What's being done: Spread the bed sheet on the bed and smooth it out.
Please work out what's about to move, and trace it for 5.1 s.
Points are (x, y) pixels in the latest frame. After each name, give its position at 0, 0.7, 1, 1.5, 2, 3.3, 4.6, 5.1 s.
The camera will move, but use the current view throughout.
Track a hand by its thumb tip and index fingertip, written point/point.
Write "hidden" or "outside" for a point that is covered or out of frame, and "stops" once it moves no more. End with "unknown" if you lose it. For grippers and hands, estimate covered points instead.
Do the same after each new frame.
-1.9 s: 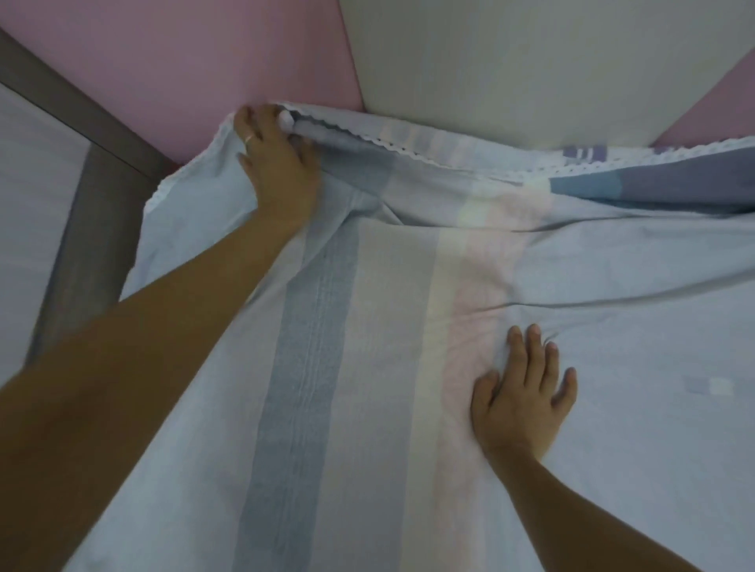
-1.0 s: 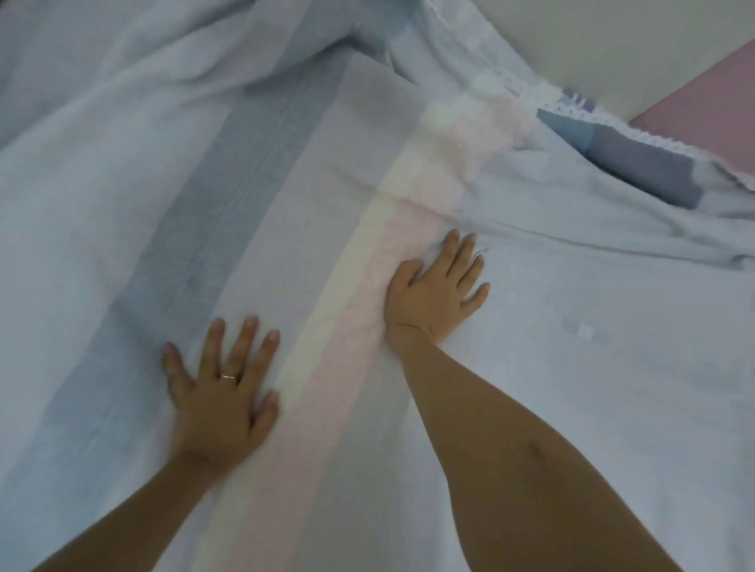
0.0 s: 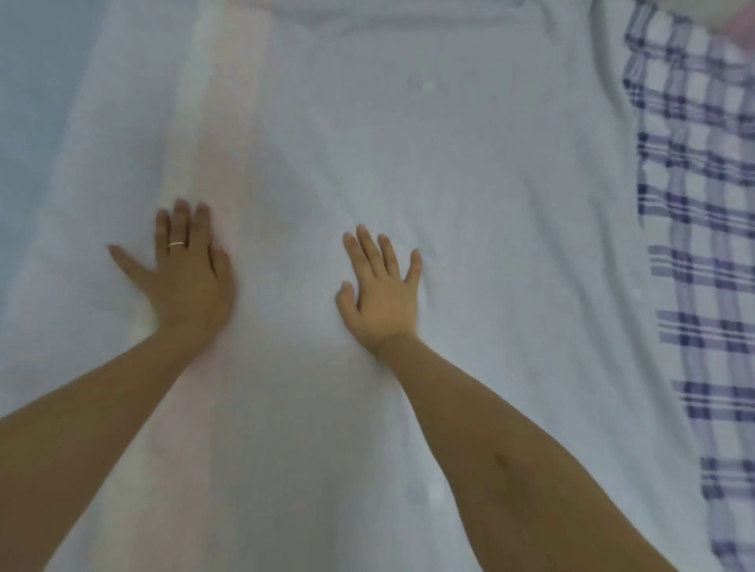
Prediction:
light blue striped bed sheet: (319, 307) (464, 408) (501, 376) (518, 365) (508, 367) outside outside outside
left hand: (211, 250)/(198, 210) (533, 395)/(500, 358) (530, 397)/(500, 361) (536, 395)/(499, 358) (530, 396)/(499, 360) outside outside outside
right hand: (347, 286)/(351, 241) (670, 374)/(675, 362) (664, 289)/(653, 312) (625, 305)/(636, 269) (651, 358)/(665, 323) (615, 555)/(631, 511) outside outside

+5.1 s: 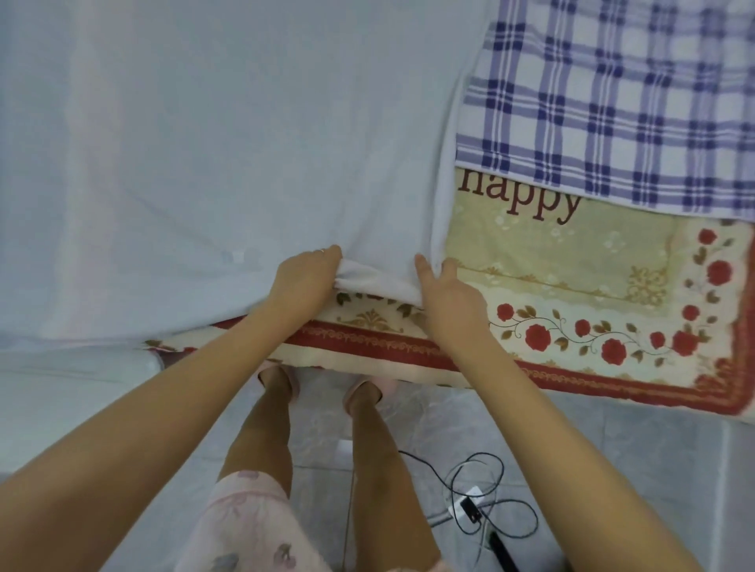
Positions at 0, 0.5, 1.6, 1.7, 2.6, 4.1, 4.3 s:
light blue striped bed sheet: (224, 142) (161, 94) (296, 227) (296, 227) (93, 181) outside outside
left hand: (332, 276)/(332, 259) (317, 270)/(351, 221) (375, 476)/(375, 436) (351, 430)/(355, 408) outside outside outside
right hand: (413, 311)/(420, 254) (467, 281)/(455, 284) (497, 459)/(491, 430) (479, 416)/(470, 398) (33, 313)/(51, 275) (3, 361)/outside outside

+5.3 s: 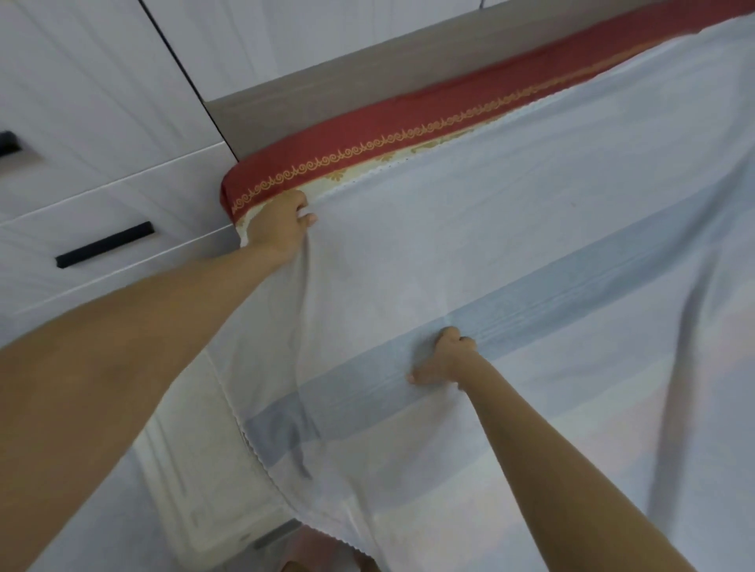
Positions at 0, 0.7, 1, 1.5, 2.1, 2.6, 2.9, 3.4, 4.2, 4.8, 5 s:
light blue striped bed sheet: (531, 307) (489, 309) (489, 295) (491, 293) (489, 286) (463, 309) (439, 318) (425, 331) (418, 354) (516, 377) (565, 427)
left hand: (310, 211)/(304, 213) (289, 211)/(283, 210) (288, 209)/(283, 210) (288, 213)/(285, 212) (294, 224)/(279, 215) (257, 270)/(245, 272) (219, 277)/(216, 267) (189, 310)/(183, 285) (167, 317)/(160, 321) (359, 450)/(380, 407) (401, 488)/(414, 439)
right hand: (405, 375)/(444, 342) (420, 182)/(418, 166) (419, 180)/(427, 160) (440, 147)/(446, 148) (410, 155)/(405, 144) (366, 190)/(363, 167) (364, 194)/(366, 166) (349, 193)/(342, 176) (289, 214)/(282, 193) (437, 448)/(463, 403) (460, 523)/(471, 468)

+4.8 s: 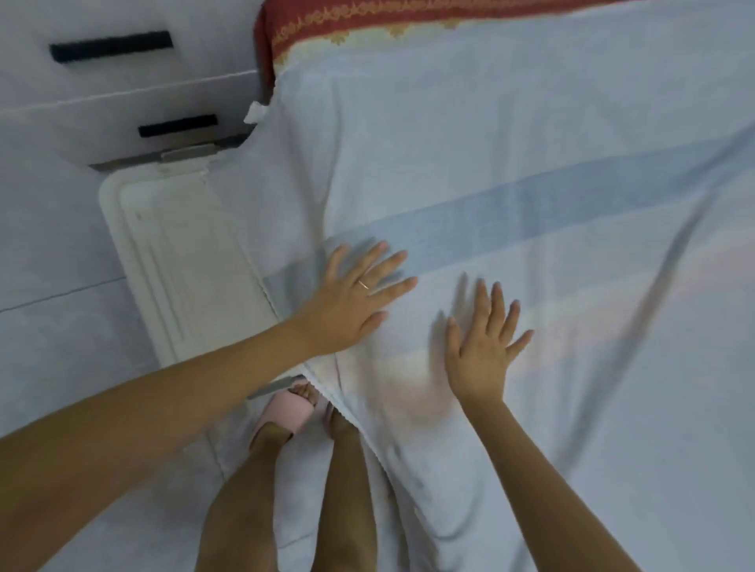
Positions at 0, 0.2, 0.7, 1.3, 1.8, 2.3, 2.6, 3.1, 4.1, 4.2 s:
light blue striped bed sheet: (543, 259) (567, 312) (604, 415) (634, 452) (631, 458) (644, 469) (645, 479) (679, 499) (694, 500) (691, 506)
left hand: (381, 308)/(408, 273) (411, 347)/(424, 313) (520, 500)/(514, 407) (547, 542)/(543, 430) (548, 539)/(544, 427) (553, 491)/(537, 426) (600, 557)/(599, 510) (704, 527)/(730, 506) (746, 515)/(742, 511) outside
right hand: (452, 316)/(479, 285) (457, 380)/(473, 341) (621, 490)/(651, 489) (668, 499)/(668, 487) (556, 531)/(557, 491) outside outside outside outside outside

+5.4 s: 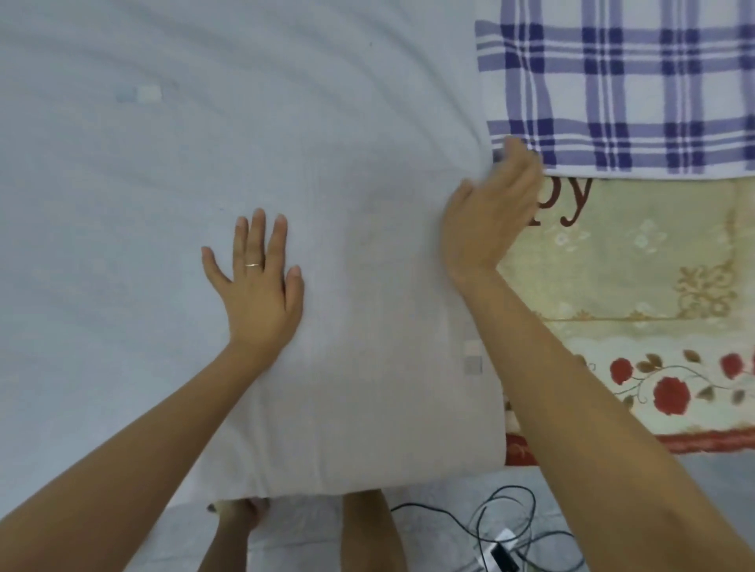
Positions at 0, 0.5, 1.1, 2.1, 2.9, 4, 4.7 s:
light blue striped bed sheet: (236, 212) (222, 224) outside outside outside outside outside
left hand: (291, 265)/(277, 219) (212, 230)/(192, 173) outside outside outside outside outside
right hand: (471, 182)/(501, 141) (378, 167)/(395, 117) outside outside outside outside outside

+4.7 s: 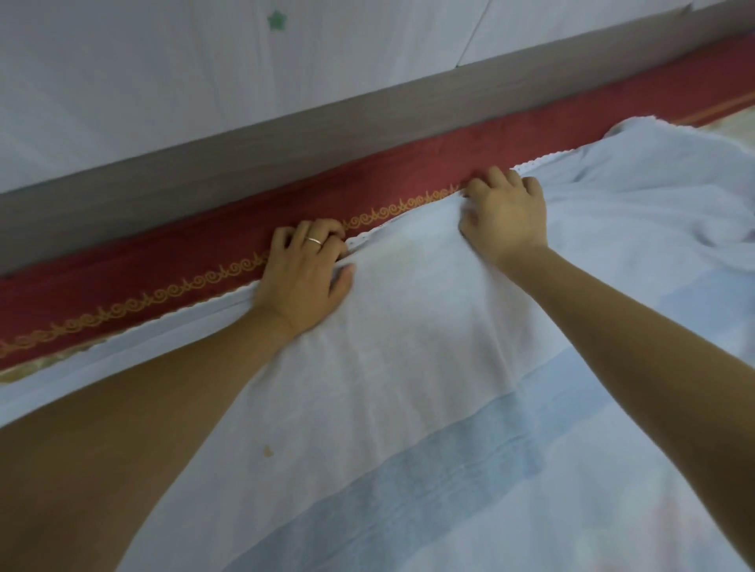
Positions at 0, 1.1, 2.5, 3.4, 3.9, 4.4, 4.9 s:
light blue striped bed sheet: (472, 389) (567, 514) (696, 336) (696, 324) (699, 312) (689, 306) (688, 316)
left hand: (349, 264)/(339, 258) (490, 442)/(498, 385) (738, 216)/(721, 184) outside outside outside (692, 199)/(692, 184)
right hand: (476, 203)/(475, 187) (574, 489)/(590, 446) (703, 303)/(718, 291) stops

